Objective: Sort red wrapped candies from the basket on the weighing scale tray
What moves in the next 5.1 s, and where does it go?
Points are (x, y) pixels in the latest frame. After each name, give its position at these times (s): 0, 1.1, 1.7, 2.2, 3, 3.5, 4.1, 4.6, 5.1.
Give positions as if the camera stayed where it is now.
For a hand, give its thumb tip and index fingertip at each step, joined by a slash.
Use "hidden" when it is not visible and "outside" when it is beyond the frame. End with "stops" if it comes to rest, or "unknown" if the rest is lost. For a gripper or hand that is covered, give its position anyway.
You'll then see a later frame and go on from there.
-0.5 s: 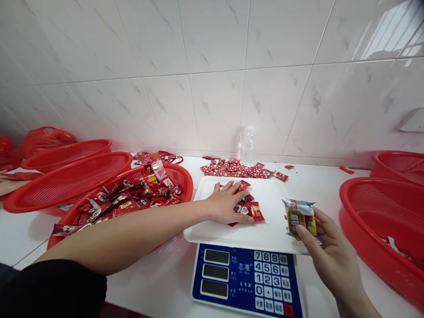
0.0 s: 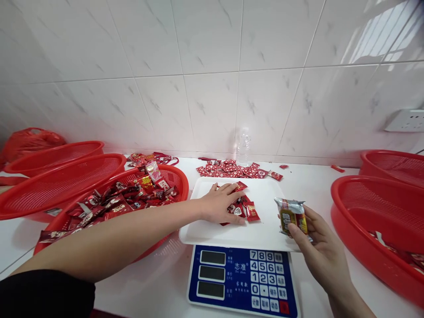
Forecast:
yellow and silver snack packets: (292, 217) (290, 217) (288, 217) (284, 216) (242, 182) (243, 186) (248, 184) stops
bunch of red wrapped candies: (240, 205) (238, 201) (237, 200) (237, 200) (231, 200) (228, 194) stops
left hand: (249, 225)/(249, 191) (260, 212)/(250, 190) (257, 215)/(253, 194) (255, 216)/(253, 194) (232, 214)/(234, 185) (235, 206)/(230, 186) (230, 195)/(224, 174) (232, 201)/(230, 178) (231, 200)/(230, 179)
right hand: (290, 224)/(294, 205) (288, 224)/(292, 203) (286, 224)/(290, 203) (282, 223)/(285, 202) (240, 217)/(235, 182) (243, 200)/(235, 186) (244, 194)/(240, 181) stops

